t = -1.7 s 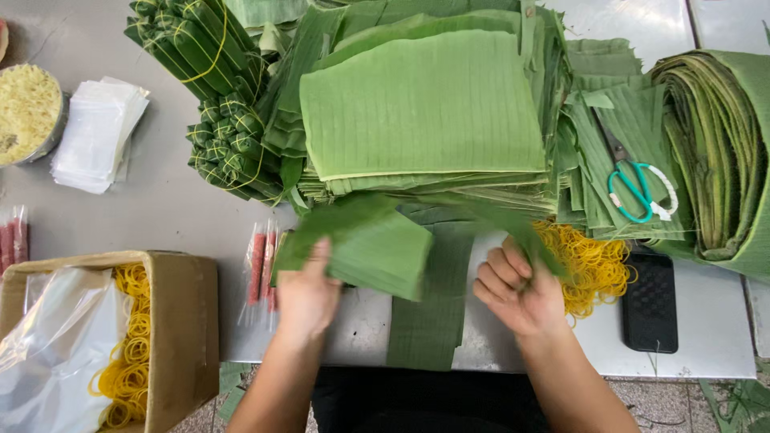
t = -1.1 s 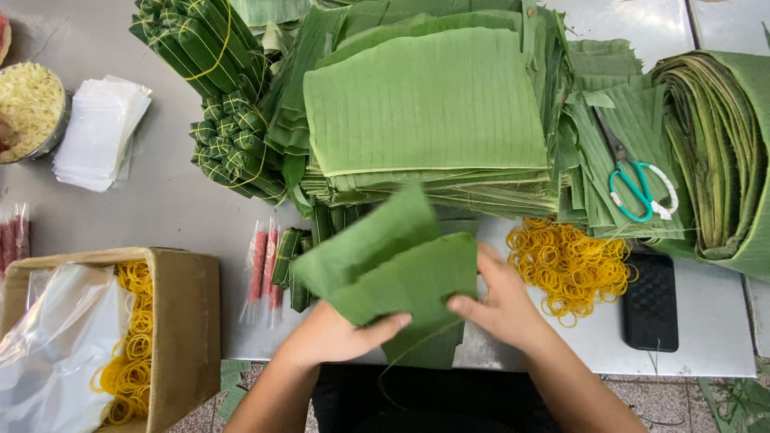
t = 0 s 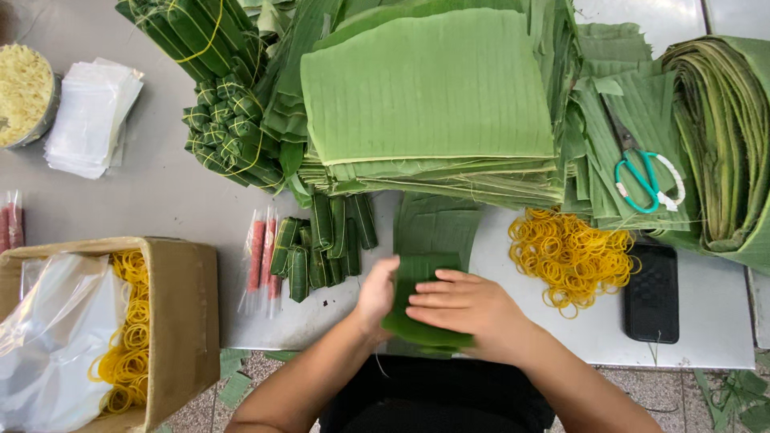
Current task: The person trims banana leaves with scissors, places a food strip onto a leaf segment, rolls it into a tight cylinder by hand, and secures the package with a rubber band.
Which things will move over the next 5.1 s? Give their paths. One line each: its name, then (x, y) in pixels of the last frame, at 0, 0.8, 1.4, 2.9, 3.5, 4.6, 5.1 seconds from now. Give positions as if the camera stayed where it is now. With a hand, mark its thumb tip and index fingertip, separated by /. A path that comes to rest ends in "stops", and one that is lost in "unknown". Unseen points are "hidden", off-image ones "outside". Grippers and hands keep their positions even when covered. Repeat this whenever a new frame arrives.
banana leaf wrapper pieces: (427, 301) (429, 329) (430, 286) (427, 255) (431, 249) (437, 258) (438, 246)
plastic-wrapped pink meat stick: (255, 255) (255, 255) (255, 255) (256, 247) (408, 265) hidden hidden
left hand: (398, 260)/(428, 266) (404, 368)/(417, 333) (412, 357)/(422, 315) (265, 245)/(251, 245) (391, 264)/(401, 258) (429, 276)/(426, 265) (428, 261)/(426, 247)
right hand: (436, 341)/(414, 313) (452, 311)/(441, 299) (433, 298)/(415, 276) (417, 307)/(404, 282) (444, 287)/(437, 276) (446, 277)/(445, 263) (445, 262)/(447, 245)

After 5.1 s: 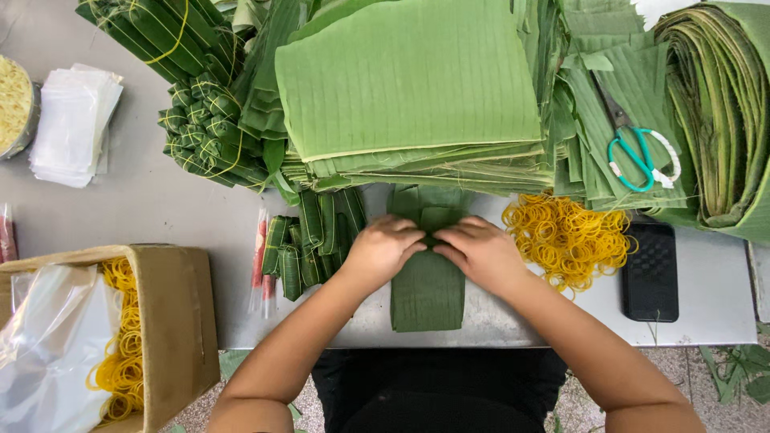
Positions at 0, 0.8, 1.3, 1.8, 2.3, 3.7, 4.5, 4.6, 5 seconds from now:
banana leaf wrapper pieces: (431, 236) (428, 286) (425, 278) (428, 250) (425, 222) (429, 257) (451, 288) (457, 285) (445, 264)
left hand: (422, 251)/(418, 237) (416, 297)/(420, 283) (420, 290)/(418, 272) (422, 261)/(418, 246) (418, 238)/(417, 212) (443, 275)/(440, 231) (434, 291)/(469, 255) (440, 279)/(468, 271) (446, 308)/(438, 227)
right hand: (438, 252)/(439, 234) (438, 298)/(433, 282) (433, 293)/(435, 271) (435, 262)/(434, 241) (442, 243)/(430, 221) (435, 307)/(425, 256) (441, 302)/(435, 276) (441, 287)/(436, 272) (481, 258)/(476, 221)

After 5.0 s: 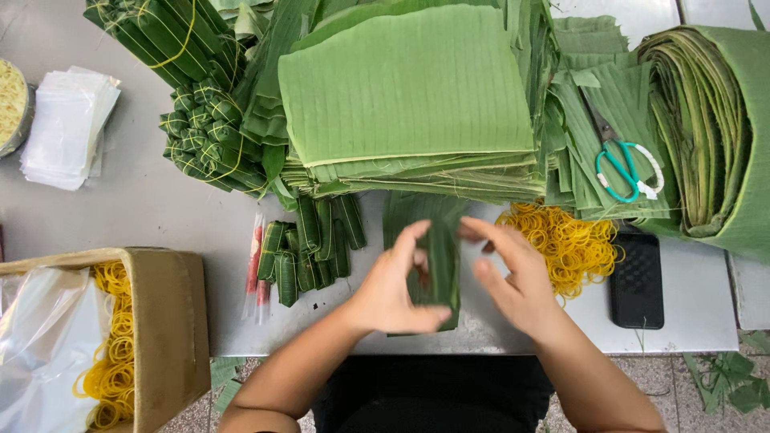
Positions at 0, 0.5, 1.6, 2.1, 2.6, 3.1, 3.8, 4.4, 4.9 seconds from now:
banana leaf wrapper pieces: (442, 271) (457, 301) (446, 267) (416, 252) (374, 240) (430, 280) (365, 315) hidden hidden
bunch of leaf-wrapped rolls: (309, 247) (309, 247) (309, 247) (309, 247) (309, 247) (309, 247) (309, 247) (300, 244) (332, 257)
yellow rubber band: hidden hidden hidden (423, 266) (421, 274) (430, 277) (365, 315) hidden hidden
left hand: (443, 314)/(434, 234) (443, 333)/(459, 253) (433, 305)/(454, 235) (434, 298)/(412, 217) (401, 283)/(369, 206) (437, 316)/(412, 239) (363, 369)/(350, 268) (312, 262)/(250, 230) (377, 299)/(290, 240)
right hand: (477, 264)/(472, 229) (464, 264)/(449, 263) (465, 270)/(469, 270) (450, 322)/(447, 312) (490, 354)/(473, 351) (446, 320)/(419, 281) (370, 285)/(364, 285) (301, 242)/(333, 194) (337, 296)/(352, 205)

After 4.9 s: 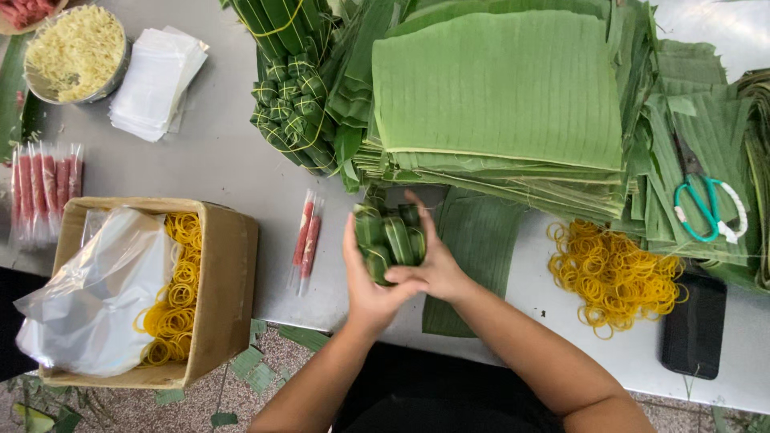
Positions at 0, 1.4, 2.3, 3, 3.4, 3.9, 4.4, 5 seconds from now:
bunch of leaf-wrapped rolls: (389, 241) (482, 248) (456, 230) (319, 368) (304, 350) (306, 344) stops
left hand: (426, 290)/(349, 217) (496, 306)/(456, 222) (454, 288)/(431, 183) (298, 347)/(297, 325) (345, 357)/(263, 359) (346, 355)/(267, 347) stops
right hand: (385, 280)/(410, 193) (476, 298)/(494, 214) (447, 282)/(484, 189) (368, 382)/(288, 313) (369, 343)/(333, 312) (465, 236)/(477, 216) (639, 256)/(646, 259) (600, 251)/(619, 257)

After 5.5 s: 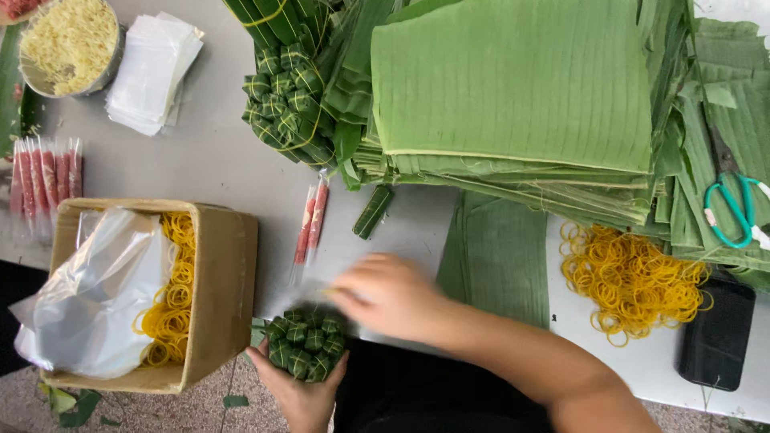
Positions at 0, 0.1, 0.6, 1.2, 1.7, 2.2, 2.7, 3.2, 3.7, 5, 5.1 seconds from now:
bunch of leaf-wrapped rolls: (306, 342) (302, 344) (301, 333) (303, 347) (330, 322) (313, 274) (325, 277) (373, 296) (367, 296) (239, 79) (244, 77)
yellow rubber band: (327, 292) (322, 304) (297, 359) (309, 337) (357, 298) hidden hidden hidden hidden hidden hidden
left hand: (343, 358)/(247, 349) (342, 355)/(247, 347) (340, 356)/(269, 334) (345, 354)/(266, 353) (372, 345)/(291, 308) (333, 298)/(275, 271) (358, 309)/(307, 238) (386, 327)/(345, 261) (387, 338)/(331, 282) (314, 144)/(230, 100) (327, 147)/(263, 102)
right hand: (337, 300)/(342, 295) (271, 318)/(269, 313) (322, 359)/(329, 374) (325, 307)/(317, 311) (379, 292)/(378, 290) (390, 233)/(385, 222) (396, 317)/(393, 224) (406, 340)/(398, 245) (392, 328)/(405, 252) (455, 285)/(437, 273) (428, 287)/(413, 274)

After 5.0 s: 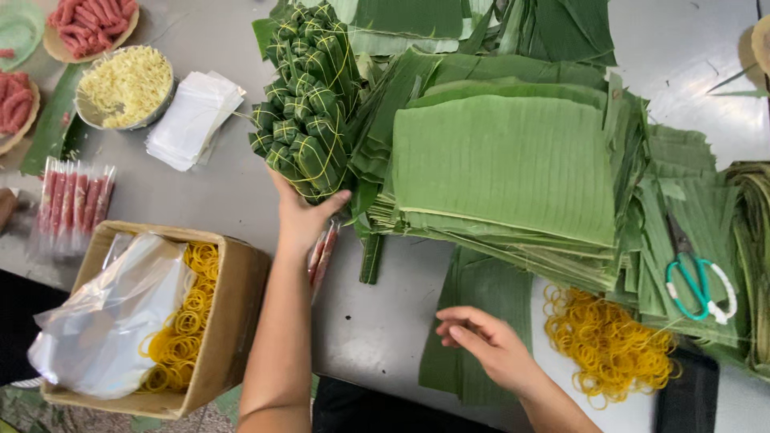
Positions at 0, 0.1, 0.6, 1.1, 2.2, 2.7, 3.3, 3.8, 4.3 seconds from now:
bunch of leaf-wrapped rolls: (301, 142) (304, 141) (306, 137) (309, 133) (320, 120) stops
large light green banana leaf sheet: (502, 167) (502, 167) (502, 167) (514, 167) (327, 233) (356, 252) (407, 283) (440, 313) (480, 319)
left hand: (345, 195)/(279, 152) (355, 199)/(305, 157) (352, 196)/(309, 159) (345, 204)/(288, 160) (341, 258)/(349, 240) (358, 271)/(363, 254) (411, 317)/(423, 308) (432, 321)/(433, 316) (459, 326)/(464, 312)
right hand: (457, 331)/(440, 319) (433, 331)/(419, 318) (424, 343)/(412, 328) (494, 234)/(509, 201) (633, 376)/(610, 399) (559, 413)/(544, 420) (538, 267)/(544, 264) (535, 363)/(538, 345) (498, 363)/(492, 314)

